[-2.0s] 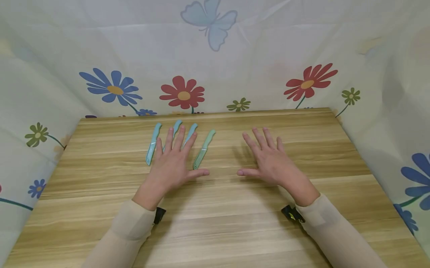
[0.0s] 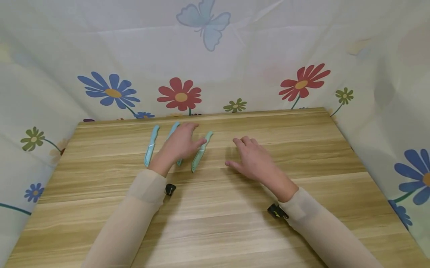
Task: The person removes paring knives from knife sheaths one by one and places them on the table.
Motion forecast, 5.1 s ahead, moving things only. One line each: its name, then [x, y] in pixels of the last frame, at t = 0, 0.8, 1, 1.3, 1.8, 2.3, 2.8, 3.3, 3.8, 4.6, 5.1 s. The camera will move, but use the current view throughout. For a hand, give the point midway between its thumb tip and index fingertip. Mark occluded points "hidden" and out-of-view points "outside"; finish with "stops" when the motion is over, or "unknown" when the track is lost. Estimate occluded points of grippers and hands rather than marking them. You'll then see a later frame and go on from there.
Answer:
green-handled paring knife: [205, 144] [205, 144] [205, 144] [205, 144] [205, 146] [206, 146] [207, 147] [207, 145] [208, 142] [212, 137] [213, 135]
green knife sheath: [197, 161] [197, 161] [197, 161] [197, 159] [202, 161] [209, 158] [213, 160] [213, 158] [215, 154] [223, 144] [226, 140]
left hand: [199, 132] [204, 130] [204, 131] [205, 133] [203, 137] [198, 137] [198, 137] [198, 137] [200, 129] [195, 123] [193, 124]
right hand: [226, 150] [219, 153] [219, 153] [219, 153] [217, 152] [211, 157] [210, 162] [212, 163] [215, 160] [223, 146] [227, 143]

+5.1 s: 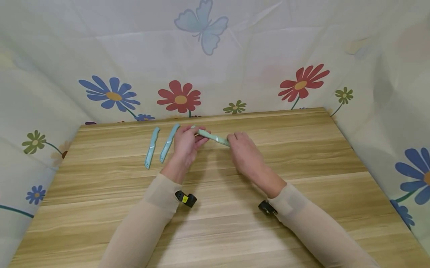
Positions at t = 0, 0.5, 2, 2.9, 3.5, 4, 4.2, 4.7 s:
green knife sheath: [225, 142] [226, 140] [227, 136] stops
left hand: [193, 125] [192, 128] [192, 135] [191, 134] [197, 124] [208, 134] stops
right hand: [227, 144] [227, 140] [229, 136] stops

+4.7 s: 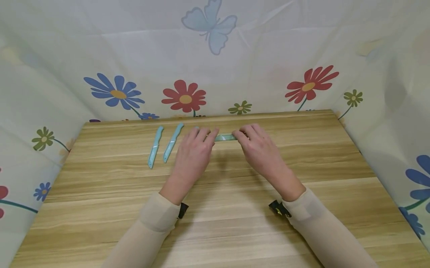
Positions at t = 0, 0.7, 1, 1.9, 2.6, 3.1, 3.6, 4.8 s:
green-handled paring knife: [220, 138] [220, 137] [219, 137] [221, 140] [221, 144] [220, 147] stops
green knife sheath: [232, 137] [231, 137] [231, 137] [227, 140] [229, 144] stops
left hand: [211, 136] [209, 137] [209, 137] [212, 138] [212, 143] [212, 146] stops
right hand: [232, 136] [231, 136] [231, 136] [227, 138] [226, 144] stops

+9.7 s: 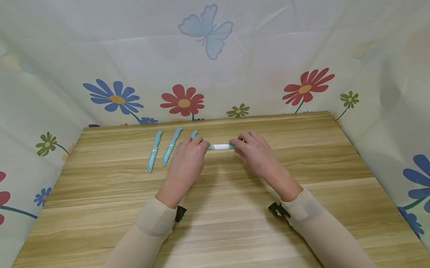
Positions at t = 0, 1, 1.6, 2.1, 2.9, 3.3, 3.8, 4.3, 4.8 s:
green-handled paring knife: [212, 147] [211, 146] [208, 146] [206, 145] [209, 141] [214, 138] [220, 136] [229, 132] [236, 131]
green knife sheath: [232, 147] [234, 146] [236, 144] [238, 142] [243, 138] [248, 134] [254, 129] [256, 126] [257, 127]
left hand: [203, 146] [202, 146] [198, 145] [197, 144] [199, 141] [205, 139] [213, 138] [222, 138] [229, 139]
right hand: [228, 147] [230, 145] [232, 144] [234, 142] [240, 138] [244, 135] [249, 130] stops

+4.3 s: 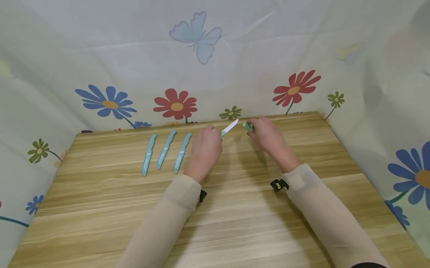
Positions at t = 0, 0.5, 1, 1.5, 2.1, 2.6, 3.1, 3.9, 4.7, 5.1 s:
green-handled paring knife: [222, 133] [230, 132] [236, 133] [238, 132] [240, 133] [236, 134] [235, 138] [232, 135] stops
green knife sheath: [249, 127] [249, 128] [247, 131] [245, 134] [245, 137] [243, 136] [244, 138] stops
left hand: [215, 139] [223, 140] [229, 142] [229, 142] [230, 143] [230, 145] [231, 147] [222, 137] [203, 139] [190, 138]
right hand: [242, 129] [243, 130] [241, 135] [241, 142] [240, 143] [239, 143] [240, 141] [234, 134] [221, 142] [215, 149]

